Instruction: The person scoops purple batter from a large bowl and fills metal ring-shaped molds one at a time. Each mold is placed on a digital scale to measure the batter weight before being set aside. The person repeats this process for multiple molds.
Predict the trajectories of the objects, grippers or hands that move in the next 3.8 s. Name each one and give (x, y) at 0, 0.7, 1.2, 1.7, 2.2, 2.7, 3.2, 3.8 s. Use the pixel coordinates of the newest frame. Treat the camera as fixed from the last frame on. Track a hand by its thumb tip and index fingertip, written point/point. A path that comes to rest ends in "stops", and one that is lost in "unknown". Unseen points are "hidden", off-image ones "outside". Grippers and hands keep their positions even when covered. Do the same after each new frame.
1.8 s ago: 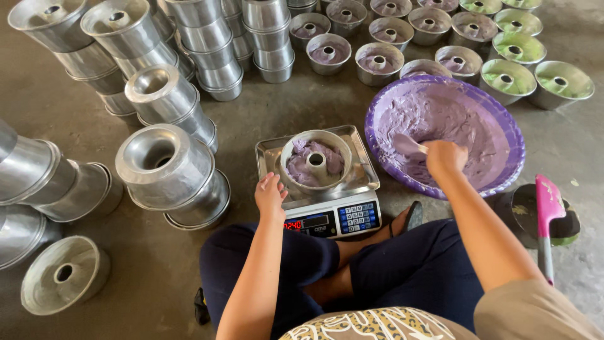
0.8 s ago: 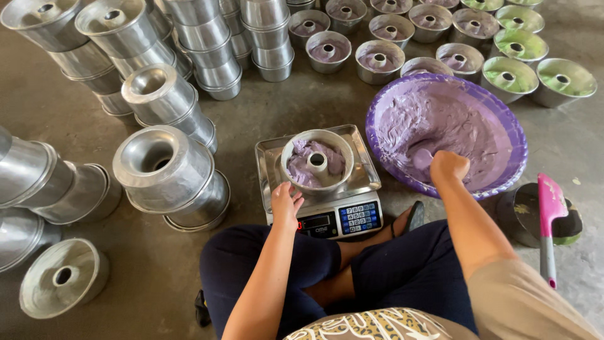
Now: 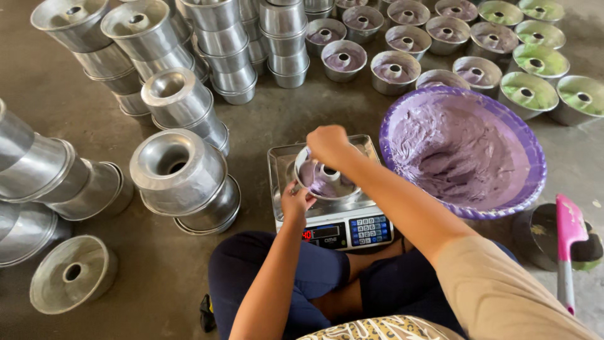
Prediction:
small batter spatula with pale handle: (311, 165) (325, 140) (304, 163) (301, 153) (318, 150) (324, 150) (331, 149) (347, 160)
left hand: (308, 187)/(301, 176) (305, 184)/(301, 176) (299, 168)/(298, 164) (296, 166)/(292, 162) (300, 174)/(297, 172) (299, 177)/(294, 177) (299, 181)/(289, 178) (300, 192)/(297, 189)
right hand: (317, 162)/(320, 154) (327, 127)/(328, 123) (304, 152)/(307, 144) (313, 153)/(315, 148) (331, 146)/(332, 144) (339, 149)/(341, 147) (345, 151)/(347, 149) (365, 170)/(363, 164)

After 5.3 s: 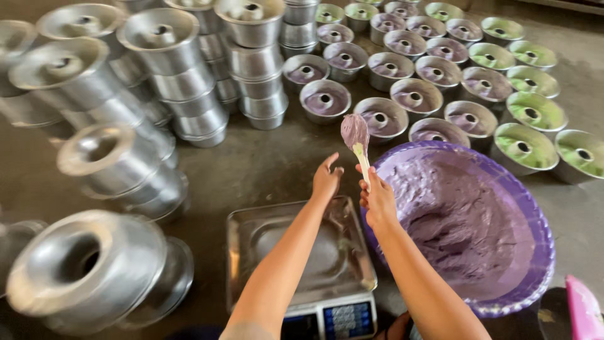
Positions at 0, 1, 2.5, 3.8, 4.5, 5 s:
small batter spatula with pale handle: (359, 146) (278, 209) (432, 211) (400, 244) (432, 205) (408, 211)
metal ring mold: (80, 267) (79, 239) (353, 224) (332, 215) (408, 237) (404, 243)
left hand: (342, 166)/(337, 152) (147, 248)/(103, 204) (315, 241)/(322, 236) (301, 239)/(301, 228) (364, 240)/(369, 242) (361, 248)/(363, 246)
right hand: (372, 170)/(359, 168) (303, 240)/(286, 237) (454, 217)/(441, 213) (407, 249)/(404, 248) (484, 215)/(474, 204) (460, 224)/(450, 220)

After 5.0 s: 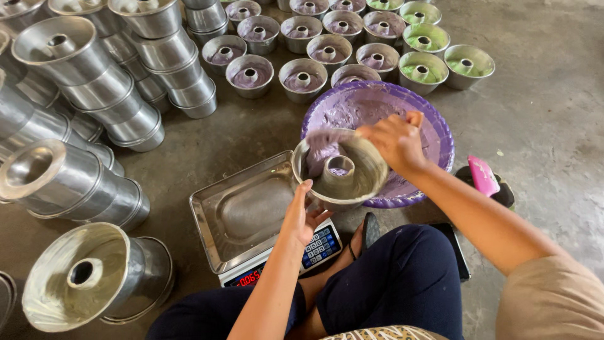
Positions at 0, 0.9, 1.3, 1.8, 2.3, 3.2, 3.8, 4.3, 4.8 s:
small batter spatula with pale handle: (332, 140) (363, 187) (390, 179) (344, 165) (338, 126) (384, 129) (383, 188) (352, 131) (291, 138)
metal ring mold: (339, 168) (303, 168) (301, 169) (290, 169) (334, 159) (325, 166) (310, 171) (296, 166) (291, 168)
left hand: (308, 184)/(313, 185) (275, 193)/(284, 190) (280, 198)/(286, 195) (267, 195)/(273, 193) (321, 180)/(317, 178) (305, 189)/(308, 190) (286, 196)/(292, 194) (277, 194)/(279, 193) (277, 194)/(284, 194)
right hand: (371, 136)/(363, 136) (388, 180)/(379, 181) (404, 172)/(402, 176) (350, 167)/(347, 170) (369, 126)/(359, 116) (399, 138)/(398, 136) (397, 187)/(395, 187) (373, 145)/(368, 145) (316, 136)/(310, 127)

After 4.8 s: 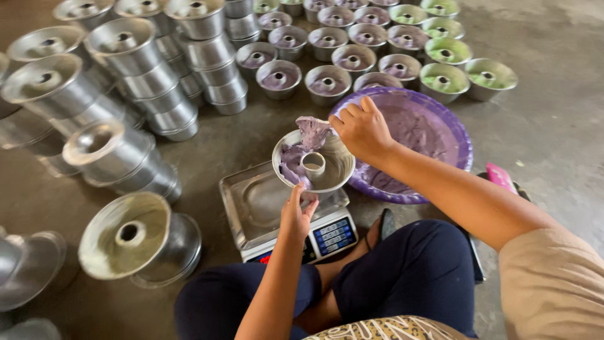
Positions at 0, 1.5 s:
small batter spatula with pale handle: (318, 129) (397, 172)
metal ring mold: (313, 162) (283, 185)
left hand: (299, 185)/(305, 187) (247, 207)/(243, 202)
right hand: (341, 128)/(336, 120) (408, 170)/(410, 169)

